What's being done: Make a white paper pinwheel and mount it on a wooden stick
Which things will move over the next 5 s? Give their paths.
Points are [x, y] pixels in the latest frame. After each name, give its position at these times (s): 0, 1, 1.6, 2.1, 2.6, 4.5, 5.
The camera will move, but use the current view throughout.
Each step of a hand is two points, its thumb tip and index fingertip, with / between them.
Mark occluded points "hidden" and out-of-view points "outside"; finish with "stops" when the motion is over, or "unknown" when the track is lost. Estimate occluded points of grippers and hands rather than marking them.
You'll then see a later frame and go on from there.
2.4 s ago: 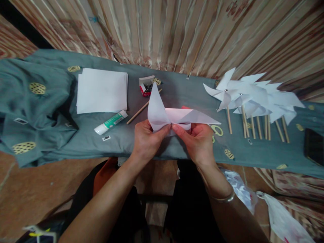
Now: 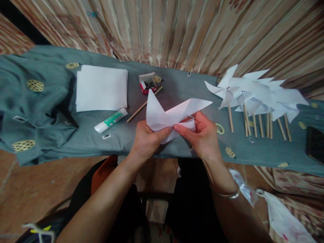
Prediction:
white paper pinwheel: [172, 123] [192, 122] [193, 150] [209, 152] [211, 139] [211, 133] [209, 134]
wooden stick: [143, 105] [143, 105] [152, 105] [194, 131] [205, 127] hidden [198, 127]
left hand: [176, 128]/[171, 122] [161, 131]/[164, 118] [150, 108]/[152, 102] [191, 136]/[189, 135] [190, 138]/[184, 140] [184, 140]/[183, 145] [183, 140]/[182, 142]
right hand: [174, 127]/[180, 118] [197, 125]/[199, 122] [196, 152]/[191, 147] [222, 152]/[217, 141] [223, 141]/[224, 129] [224, 138]/[228, 123] [222, 140]/[227, 125]

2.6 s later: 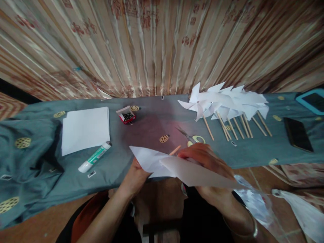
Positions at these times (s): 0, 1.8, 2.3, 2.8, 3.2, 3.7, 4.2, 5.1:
white paper pinwheel: [171, 167] [168, 163] [167, 164] [165, 166] [158, 229] hidden [129, 162] [133, 161]
wooden stick: [173, 152] hidden [170, 151] [152, 145] [135, 139] [121, 139] [136, 139] [146, 138]
right hand: [183, 166]/[179, 156] [182, 164]/[178, 152] [180, 166]/[178, 153] [180, 166]/[176, 157] [175, 215]/[163, 211] unknown

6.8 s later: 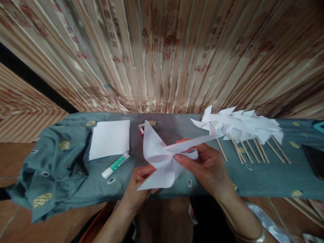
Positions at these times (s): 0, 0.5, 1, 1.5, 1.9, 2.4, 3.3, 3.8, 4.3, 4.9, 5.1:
white paper pinwheel: [171, 156] [172, 164] [172, 170] [170, 176] stops
wooden stick: [165, 181] [157, 209] [163, 224] [164, 232] [165, 228] [168, 226] [166, 227] [166, 228] [165, 232] [165, 234] [165, 235]
left hand: [165, 172]/[163, 184] [168, 183]/[171, 192] [175, 191]/[175, 197] [172, 202]/[173, 201] [172, 200]/[174, 202] [173, 199]/[173, 201] [171, 199]/[173, 201] [173, 202]/[174, 203] [173, 204]/[175, 207] [172, 199]/[175, 209] [172, 199]/[175, 209]
right hand: [175, 156]/[177, 152] [173, 164]/[174, 160] [173, 171]/[174, 166] [171, 177]/[172, 168] [171, 180]/[173, 170] [170, 181]/[172, 171] [170, 180]/[171, 172] [170, 178]/[172, 170] stops

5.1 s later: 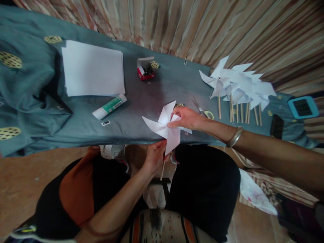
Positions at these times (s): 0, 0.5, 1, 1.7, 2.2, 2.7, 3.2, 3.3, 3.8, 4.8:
white paper pinwheel: [167, 126] [167, 124] [174, 112] [180, 51] [183, 54] [184, 52] [201, 71] [202, 72] [196, 67] [199, 73]
wooden stick: [164, 164] [164, 161] [168, 148] [174, 105] [169, 106] [174, 99] [180, 109] [180, 110] [177, 103] [176, 107]
left hand: [173, 140]/[172, 148] [174, 141]/[173, 146] [176, 138]/[176, 137] [185, 90]/[178, 97] [178, 98]/[175, 96] [179, 100]/[174, 96] [184, 109]/[181, 111] [183, 110]/[181, 112] [180, 107]/[178, 103] [179, 108]/[178, 109]
right hand: [168, 127]/[171, 121] [168, 126]/[170, 121] [178, 105]/[175, 105] [171, 119]/[167, 122] [160, 119]/[158, 123] [194, 96]/[188, 99] [216, 86]/[222, 77] [215, 86]/[222, 76] [207, 92]/[209, 84] [230, 82]/[230, 78]

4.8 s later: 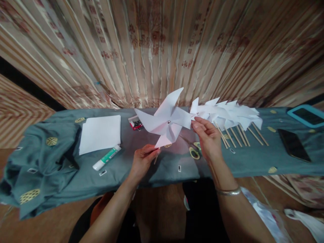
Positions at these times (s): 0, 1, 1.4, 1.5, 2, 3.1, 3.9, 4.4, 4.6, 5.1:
white paper pinwheel: [169, 122] [165, 119] [163, 118] [165, 120] [166, 121] [168, 120] [166, 110] [165, 112] [169, 114] [176, 117]
wooden stick: [158, 150] [157, 146] [156, 147] [157, 148] [158, 148] [160, 150] [169, 141] [169, 143] [171, 146] [174, 148]
left hand: [161, 151]/[161, 150] [158, 149]/[159, 146] [158, 149]/[157, 144] [159, 150]/[159, 145] [159, 151]/[160, 147] [162, 149]/[163, 149] [172, 142]/[169, 138] [172, 145]/[169, 142] [174, 148]/[171, 144] [176, 152]/[174, 148]
right hand: [193, 124]/[195, 120] [161, 146]/[167, 141] [179, 134]/[182, 128] [182, 131]/[186, 124] [176, 135]/[179, 127] [162, 148]/[166, 144] [167, 154]/[164, 151] [173, 151]/[173, 153] [199, 130]/[199, 129] [198, 130]/[201, 126]

